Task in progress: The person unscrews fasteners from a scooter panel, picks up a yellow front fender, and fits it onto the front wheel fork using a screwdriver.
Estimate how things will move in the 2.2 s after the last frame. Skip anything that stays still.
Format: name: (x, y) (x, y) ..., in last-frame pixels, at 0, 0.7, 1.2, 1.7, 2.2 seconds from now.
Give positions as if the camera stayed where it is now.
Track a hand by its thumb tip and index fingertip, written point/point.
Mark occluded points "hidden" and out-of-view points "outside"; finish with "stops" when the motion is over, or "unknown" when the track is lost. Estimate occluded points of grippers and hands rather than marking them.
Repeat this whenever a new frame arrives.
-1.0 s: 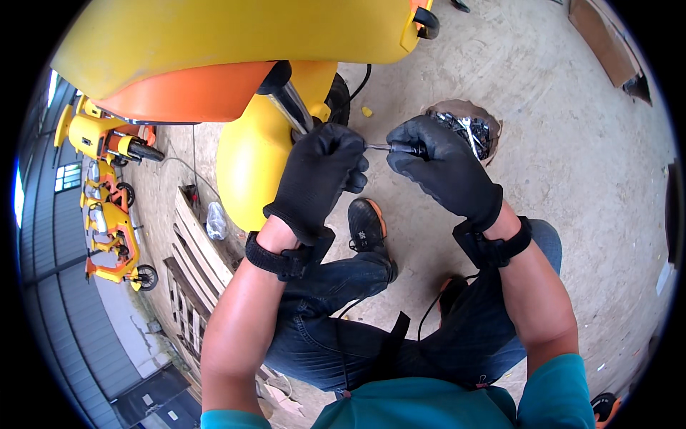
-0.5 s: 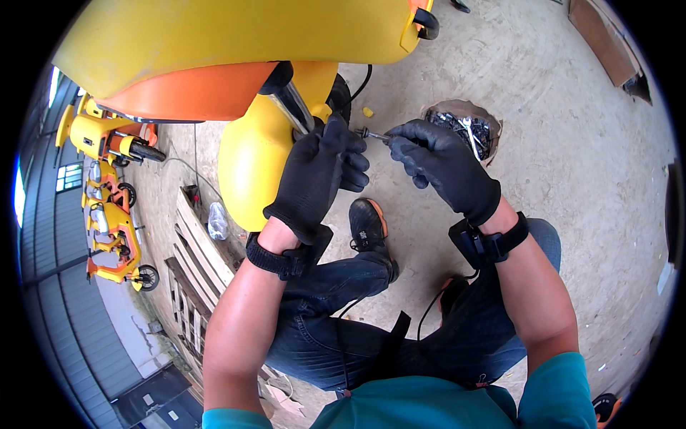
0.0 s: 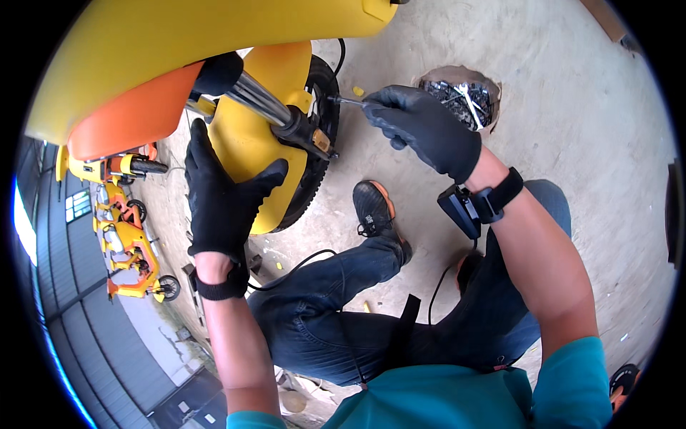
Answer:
black-handled screwdriver: (367, 104) (332, 107) stops
small metal screw: (332, 99) (302, 101) (302, 104) stops
left hand: (272, 164)/(206, 125) (263, 166)/(205, 124) (263, 170)/(214, 118) (265, 168)/(227, 112) (265, 170)/(225, 117)
right hand: (370, 112)/(364, 116) (335, 115)/(339, 116) (333, 116)/(342, 117) stops

